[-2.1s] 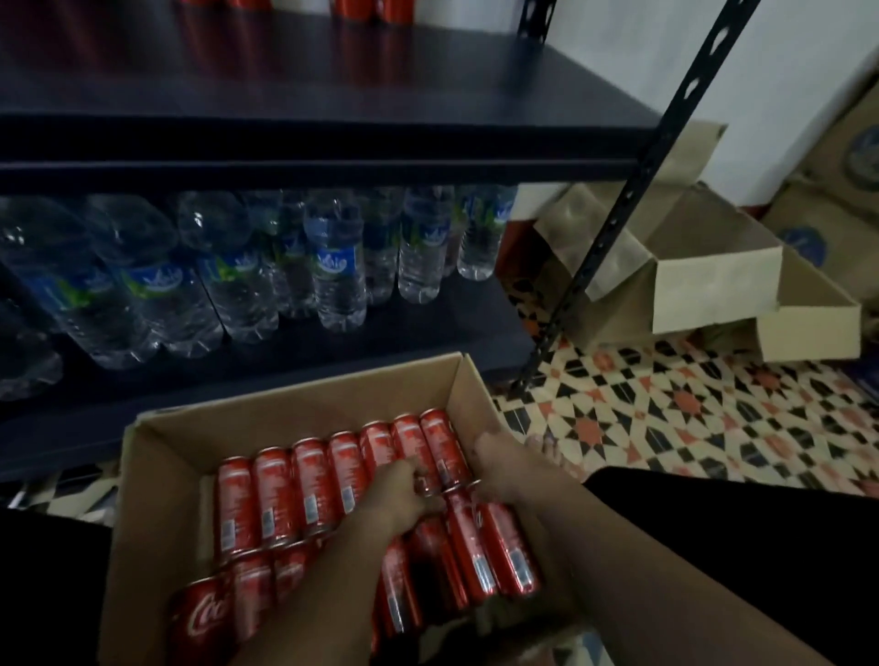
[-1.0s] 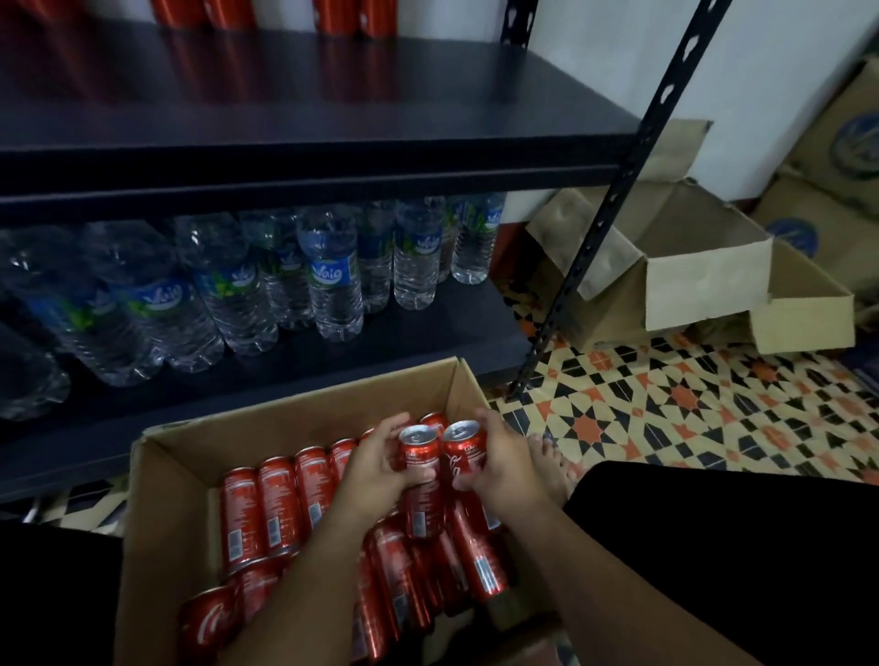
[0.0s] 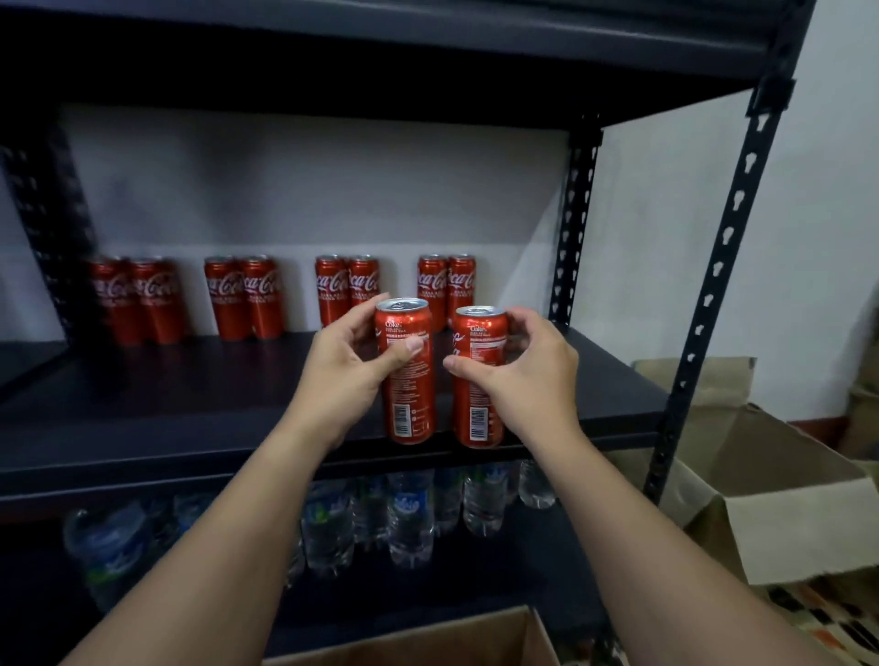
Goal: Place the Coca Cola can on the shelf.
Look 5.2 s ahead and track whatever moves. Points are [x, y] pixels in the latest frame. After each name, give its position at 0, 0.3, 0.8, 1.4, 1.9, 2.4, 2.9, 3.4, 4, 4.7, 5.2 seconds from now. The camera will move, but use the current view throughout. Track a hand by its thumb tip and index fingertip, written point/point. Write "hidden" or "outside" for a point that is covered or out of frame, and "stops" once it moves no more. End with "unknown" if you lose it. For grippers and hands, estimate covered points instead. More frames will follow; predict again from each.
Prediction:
red Coca-Cola can: [405, 371] [388, 355] [383, 337] [382, 336] [383, 336] [388, 335] [395, 334] [396, 334] [396, 333] [428, 325] [512, 298]
red Coca-Cola can: [479, 376] [450, 352] [442, 336] [443, 335] [442, 333] [442, 333] [442, 332] [444, 331] [444, 331] [465, 322] [542, 296]
left hand: [419, 345]/[392, 296] [403, 335]/[385, 293] [398, 321]/[369, 284] [409, 359]/[364, 318] [405, 355]/[365, 327] [406, 358]/[371, 327] [407, 363]/[380, 335] [406, 365]/[381, 328] [406, 368]/[381, 330] [437, 358]/[415, 331] [518, 326]/[500, 313]
right hand: [446, 358]/[495, 312] [420, 340]/[469, 296] [414, 331]/[467, 288] [417, 367]/[468, 324] [419, 368]/[469, 322] [419, 373]/[466, 319] [419, 370]/[468, 316] [418, 363]/[472, 314] [428, 361]/[470, 321] [453, 352]/[478, 330] [529, 326]/[545, 311]

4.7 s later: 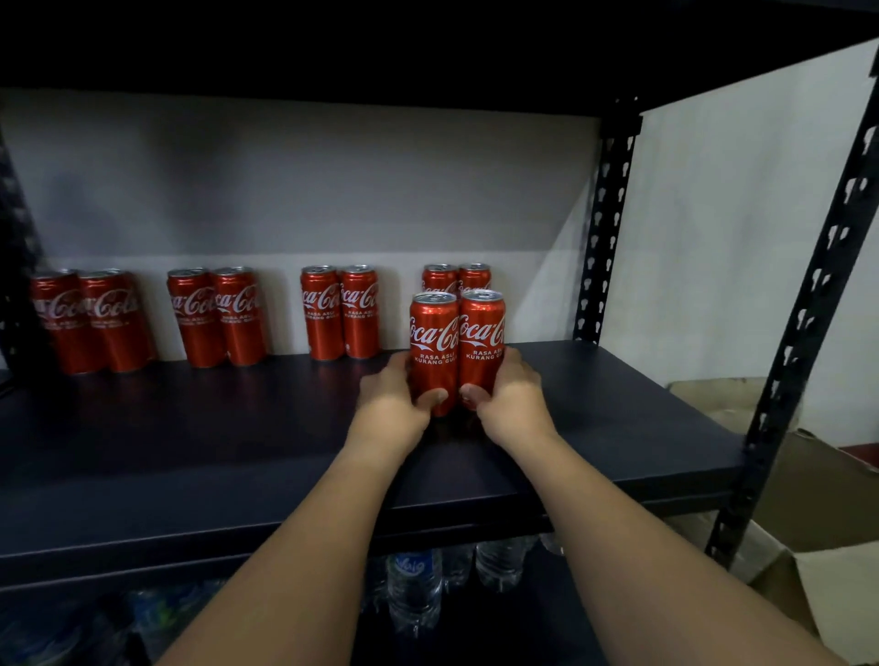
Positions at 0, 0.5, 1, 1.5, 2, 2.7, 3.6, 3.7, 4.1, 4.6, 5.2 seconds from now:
red Coca-Cola can: [434, 353] [532, 316] [543, 303] stops
red Coca-Cola can: [481, 349] [569, 314] [576, 302] stops
red Coca-Cola can: hidden hidden hidden hidden hidden hidden outside outside outside outside [282, 475]
red Coca-Cola can: hidden hidden hidden hidden hidden hidden outside outside outside outside [419, 441]
left hand: [445, 393]/[418, 358] [542, 349]/[518, 332] [549, 331]/[531, 322] [548, 329]/[527, 321] [547, 335]/[524, 328] [574, 517]/[560, 491] outside outside outside outside [295, 464]/[270, 352]
right hand: [465, 385]/[495, 356] [553, 348]/[572, 329] [560, 331]/[578, 315] [555, 329]/[578, 311] [562, 347]/[585, 315] [577, 510]/[595, 466] outside outside outside outside [365, 460]/[464, 351]

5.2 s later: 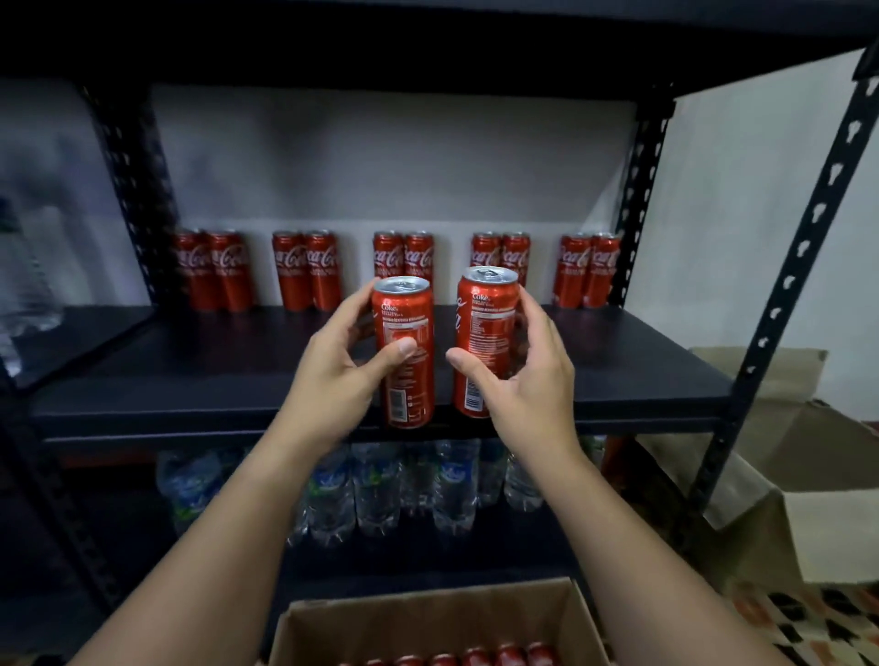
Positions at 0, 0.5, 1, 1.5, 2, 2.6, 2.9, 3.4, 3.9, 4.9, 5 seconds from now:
red Coca-Cola can: [404, 352] [389, 321] [388, 319] [387, 321] [386, 321] [387, 319] [389, 319] [390, 318] [391, 317] [435, 297] [439, 292]
red Coca-Cola can: [485, 342] [444, 323] [442, 321] [443, 322] [442, 319] [438, 318] [439, 319] [441, 318] [442, 317] [474, 297] [476, 291]
left hand: [414, 343]/[396, 278] [398, 311]/[385, 267] [410, 329]/[364, 280] [404, 333]/[368, 293] [404, 338]/[373, 295] [410, 346]/[374, 299] [404, 350]/[372, 310] [403, 349]/[377, 309] [405, 353]/[377, 311] [445, 323]/[423, 293] [450, 317]/[429, 289]
right hand: [452, 348]/[516, 286] [415, 328]/[465, 279] [409, 356]/[465, 291] [411, 357]/[466, 293] [414, 361]/[466, 290] [410, 363]/[462, 290] [420, 365]/[465, 292] [418, 359]/[465, 296] [417, 355]/[472, 294] [461, 328]/[489, 289] [463, 322]/[488, 282]

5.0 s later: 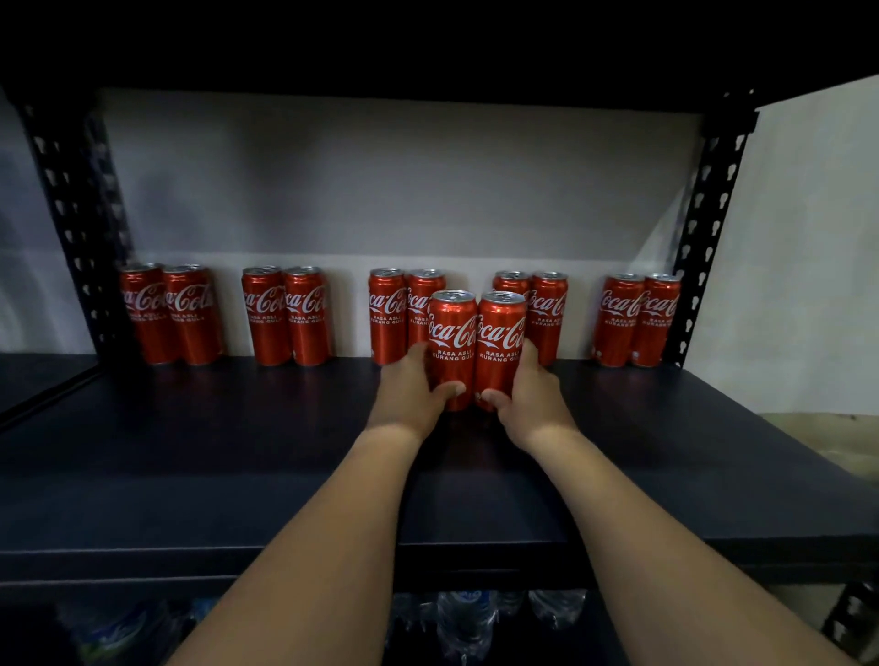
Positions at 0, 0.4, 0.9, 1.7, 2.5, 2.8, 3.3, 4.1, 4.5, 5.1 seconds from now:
red Coca-Cola can: [450, 350] [451, 336] stops
red Coca-Cola can: [500, 350] [494, 336] stops
red Coca-Cola can: hidden hidden hidden hidden hidden outside outside outside outside [121, 479]
red Coca-Cola can: hidden hidden hidden hidden hidden outside outside outside outside [231, 476]
left hand: [464, 384]/[437, 345] [462, 371]/[432, 335] [462, 370]/[433, 340] [459, 371]/[433, 340] [417, 656]/[409, 639] outside outside outside outside/[260, 625] [239, 410]/[184, 326]
right hand: [482, 391]/[515, 337] [479, 374]/[510, 328] [483, 374]/[515, 324] [479, 379]/[522, 323] [449, 640]/[465, 587] outside outside outside outside/[388, 633] [236, 452]/[330, 343]

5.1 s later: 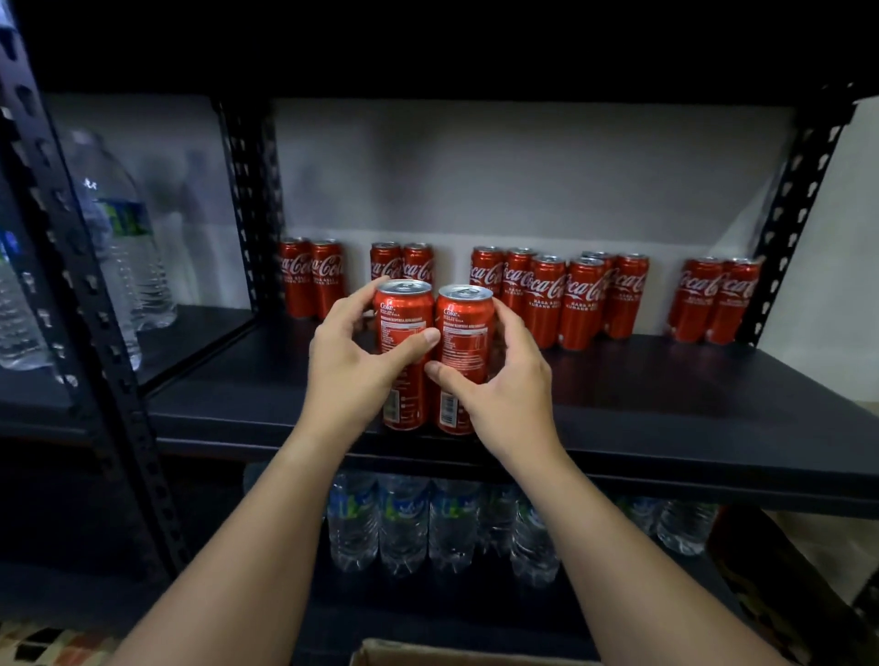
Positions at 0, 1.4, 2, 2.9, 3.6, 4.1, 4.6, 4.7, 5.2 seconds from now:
red Coca-Cola can: [404, 354] [401, 333] [402, 331] [404, 329] [404, 330] [420, 314] [425, 300] stops
red Coca-Cola can: [463, 358] [448, 336] [449, 336] [450, 332] [451, 332] [461, 316] [463, 302] stops
left hand: [435, 332]/[392, 276] [417, 327]/[391, 295] [426, 337]/[382, 306] [419, 348]/[390, 315] [422, 354]/[387, 322] [432, 336]/[404, 306] [434, 324]/[411, 297] [435, 324]/[412, 297] [423, 338]/[399, 315]
right hand: [427, 362]/[485, 293] [416, 377]/[468, 318] [418, 373]/[472, 316] [431, 370]/[475, 314] [427, 371]/[472, 314] [445, 348]/[477, 308] [450, 334]/[474, 307] [448, 334]/[475, 311] [450, 344]/[488, 312]

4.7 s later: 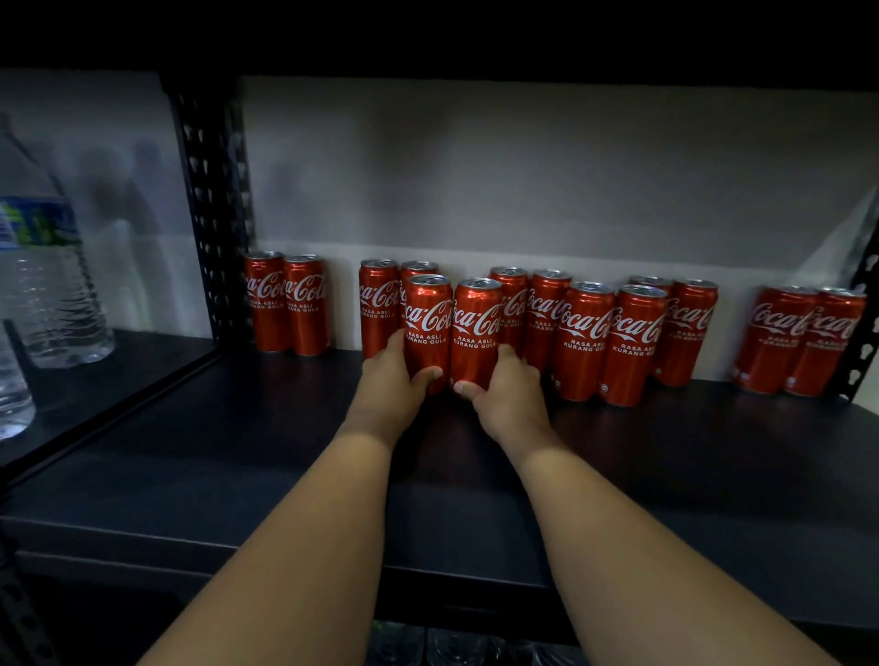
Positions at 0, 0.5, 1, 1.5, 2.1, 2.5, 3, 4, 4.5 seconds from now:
red Coca-Cola can: hidden hidden hidden outside outside outside outside [458, 654] [452, 436]
red Coca-Cola can: hidden hidden hidden outside outside outside outside [746, 629] [580, 445]
left hand: [440, 368]/[411, 331] [424, 387]/[394, 355] [439, 573]/[424, 553] outside outside outside outside [516, 441]/[445, 370] [493, 371]/[426, 317]
right hand: [458, 382]/[492, 350] [460, 397]/[509, 352] [486, 547]/[513, 499] outside outside outside outside [597, 501]/[648, 364] [528, 415]/[570, 334]

